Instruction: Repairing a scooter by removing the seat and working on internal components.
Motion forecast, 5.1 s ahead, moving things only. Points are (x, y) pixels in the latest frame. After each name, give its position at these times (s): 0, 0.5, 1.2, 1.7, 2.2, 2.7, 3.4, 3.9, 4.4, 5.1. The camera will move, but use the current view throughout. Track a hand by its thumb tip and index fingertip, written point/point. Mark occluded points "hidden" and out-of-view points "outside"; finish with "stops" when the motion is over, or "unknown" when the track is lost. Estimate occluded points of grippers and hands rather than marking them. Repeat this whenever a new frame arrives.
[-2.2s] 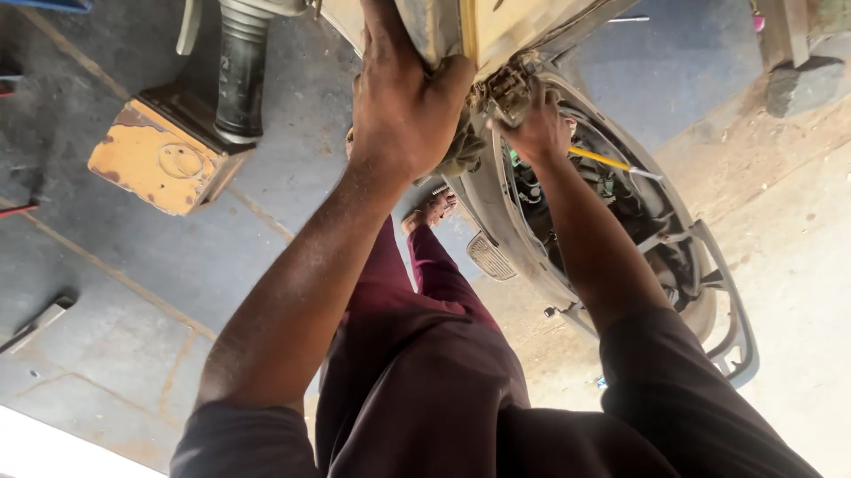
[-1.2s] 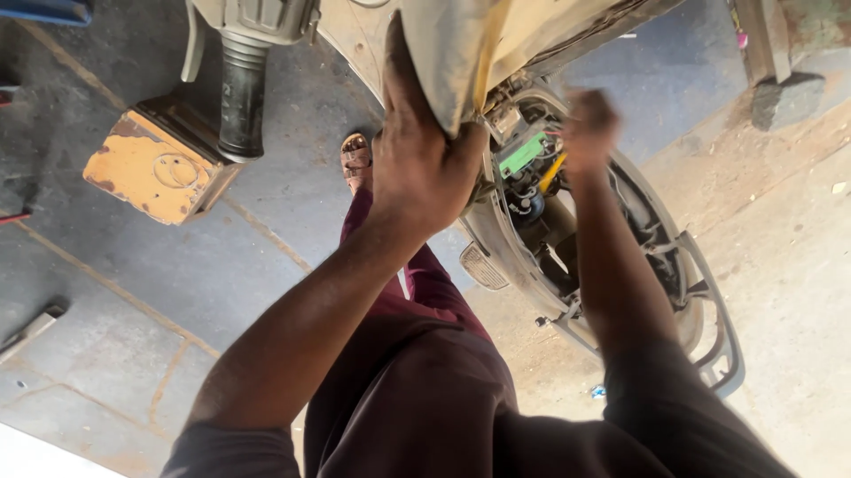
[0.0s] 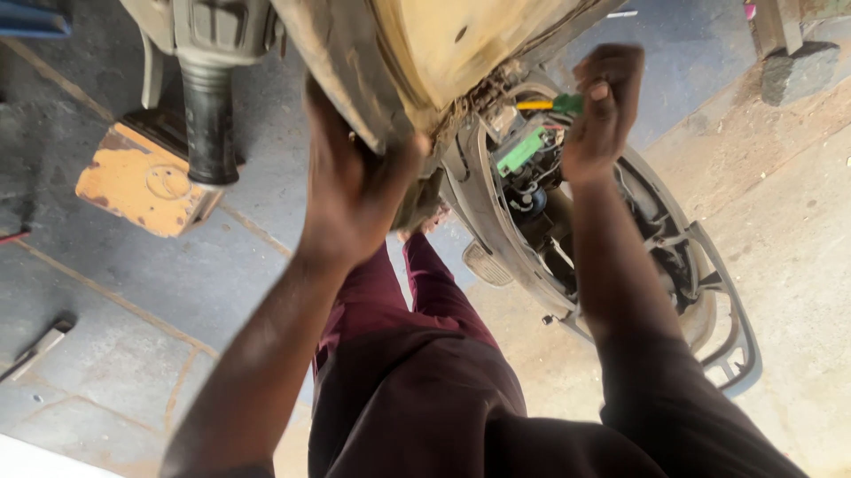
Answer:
scooter seat with beige underside: (432, 46) outside stops
yellow screwdriver with green handle: (548, 104) (546, 87) (527, 75) (545, 65) (535, 64) (535, 63) (552, 64) (554, 77) (548, 86) (555, 64)
left hand: (405, 139)/(331, 58) (414, 132)/(410, 120) (502, 89)/(498, 62) (490, 91)/(495, 83) (486, 95)/(495, 83) (509, 88)/(517, 77) (521, 92)/(533, 66) (525, 89)/(530, 75) (504, 94)/(524, 72) (509, 84)/(508, 79)
right hand: (600, 84)/(589, 89) (613, 53)/(592, 56) (539, 62)/(534, 49) (535, 85)/(549, 66) (520, 83)/(532, 68) (520, 85)/(528, 70) (532, 83)/(534, 60) (536, 87)/(539, 71) (533, 91)/(541, 69) (572, 40)/(540, 50)

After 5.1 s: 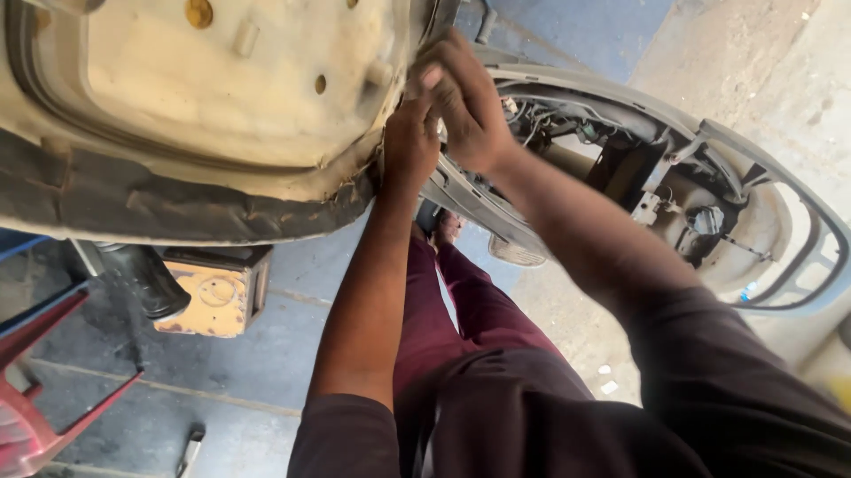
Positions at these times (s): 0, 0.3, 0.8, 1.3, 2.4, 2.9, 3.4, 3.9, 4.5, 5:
yellow screwdriver with green handle: (436, 96) (441, 101) (451, 103) (445, 109) (438, 117) (438, 122) (526, 107) (474, 121) (429, 128) (451, 128)
left hand: (439, 105)/(437, 101) (447, 104)/(441, 104) (446, 115)/(425, 99) (443, 111)/(430, 101) (449, 109)/(429, 101) (443, 109)/(430, 101) (454, 130)/(447, 134) (436, 181)/(440, 175) (421, 140)/(411, 121) (440, 128)/(442, 116)
right hand: (435, 71)/(420, 87) (425, 62)/(426, 92) (464, 52)/(457, 89) (455, 36)/(447, 80) (448, 75)/(443, 84) (461, 81)/(449, 99) (637, 46)/(599, 86) (532, 69)/(530, 99) (442, 83)/(435, 84) (445, 103)/(450, 123)

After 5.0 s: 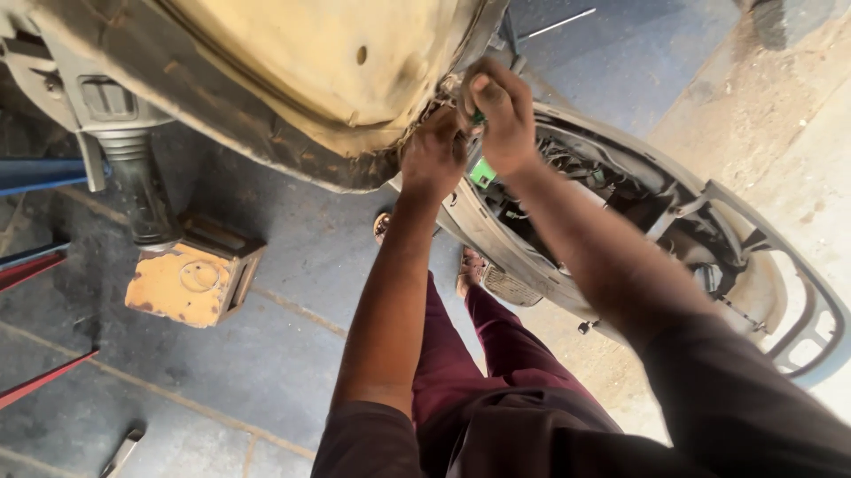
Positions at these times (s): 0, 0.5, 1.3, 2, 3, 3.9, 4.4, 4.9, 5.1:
left hand: (461, 131)/(465, 120) (466, 129)/(463, 121) (457, 125)/(455, 117) (464, 132)/(457, 120) (464, 129)/(460, 119) (453, 130)/(456, 117) (462, 123)/(465, 103) (465, 130)/(457, 118) (438, 171)/(422, 172)
right hand: (475, 91)/(475, 117) (482, 95)/(468, 116) (448, 92)/(449, 111) (481, 74)/(475, 78) (492, 66)/(479, 82) (470, 87)/(460, 104) (489, 60)/(473, 75) (497, 83)/(475, 94) (487, 74)/(482, 93)

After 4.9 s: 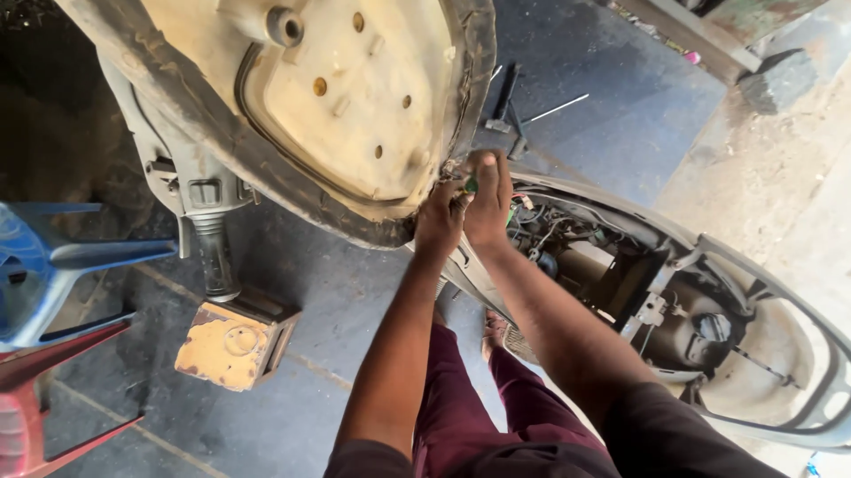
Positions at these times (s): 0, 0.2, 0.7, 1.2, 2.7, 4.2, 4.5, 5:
scooter seat with beige underside: (306, 73) (306, 73) (371, 110) (362, 128) (425, 114) (406, 42) (396, 48) (385, 102)
yellow screwdriver with green handle: (469, 187) (462, 191) (460, 190) (458, 193) (468, 196) (461, 200) (458, 209) (464, 197)
left hand: (465, 197)/(458, 188) (443, 231)/(431, 233) (395, 200)/(310, 182) (348, 220)/(306, 203) (407, 236)/(343, 197) (390, 259)/(337, 222) (391, 263)/(336, 227) (379, 259)/(334, 223)
right hand: (481, 160)/(466, 169) (477, 153)/(476, 168) (479, 154)/(477, 169) (482, 155)/(477, 171) (506, 148)/(493, 170) (466, 158)/(456, 172) (457, 172)/(454, 181) (485, 149)/(478, 178)

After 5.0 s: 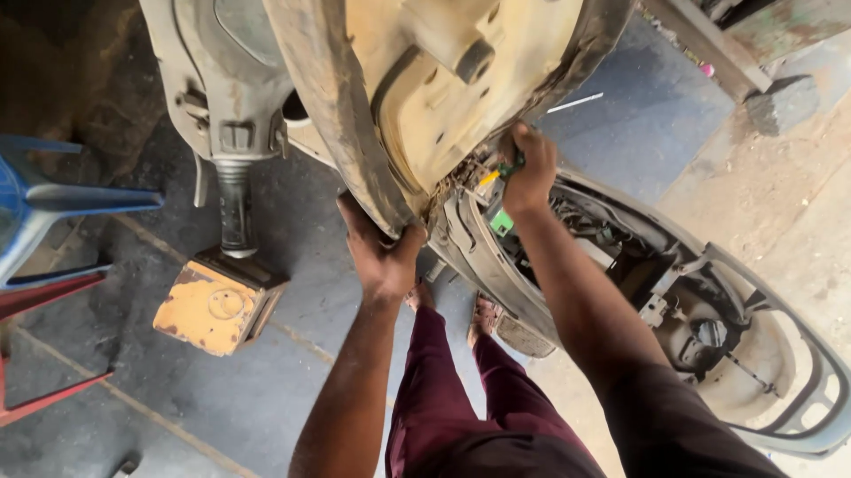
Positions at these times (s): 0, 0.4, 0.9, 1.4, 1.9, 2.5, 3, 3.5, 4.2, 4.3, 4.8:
scooter seat with beige underside: (439, 60) (430, 74) (418, 91) (406, 102) (399, 108) (367, 103) (400, 110) (370, 127) (394, 116) (404, 118) (425, 113)
yellow screwdriver with green handle: (496, 174) (501, 171) (494, 173) (497, 161) (492, 171) (501, 153) (559, 189) (550, 164) (539, 144) stops
left hand: (409, 225)/(366, 183) (407, 225)/(363, 185) (411, 227)/(367, 190) (412, 228)/(368, 193) (414, 236)/(364, 192) (394, 226)/(345, 181) (395, 227)/(366, 191) (420, 265)/(417, 259) (403, 240)/(363, 200) (411, 252)/(390, 227) (410, 237)/(369, 200)
right hand: (527, 126)/(512, 157) (530, 129)/(519, 158) (516, 140)/(504, 164) (546, 92)/(511, 144) (528, 130)/(510, 160) (506, 99)/(497, 133) (481, 194)/(475, 181) (487, 187)/(476, 172) (490, 188)/(471, 178) stops

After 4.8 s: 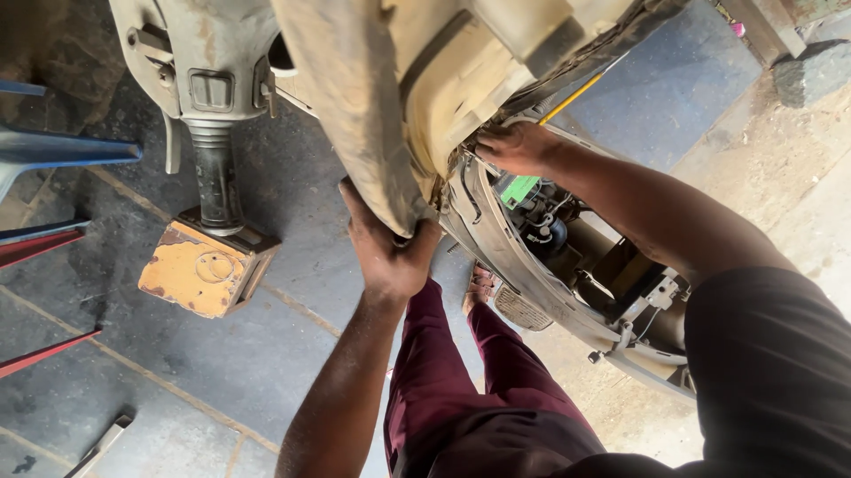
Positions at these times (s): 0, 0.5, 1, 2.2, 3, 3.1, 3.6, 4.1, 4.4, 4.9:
scooter seat with beige underside: (445, 66) (414, 69) (441, 65) (412, 78) (326, 162) (347, 178) (182, 447) outside outside outside
yellow screwdriver with green handle: (558, 109) (556, 107) (558, 108) (585, 184) (576, 131) (606, 117) (469, 302) (716, 464) outside (664, 455)
left hand: (422, 215)/(375, 171) (408, 212)/(358, 165) (429, 222)/(374, 173) (377, 213)/(337, 173) (392, 334)/(331, 303) (398, 359)/(337, 324) outside outside outside outside
right hand: (505, 158)/(481, 145) (508, 160)/(480, 145) (506, 161)/(481, 144) (571, 173)/(563, 165) (541, 89)/(550, 45) (518, 109)/(524, 78) (417, 350)/(449, 295) unknown

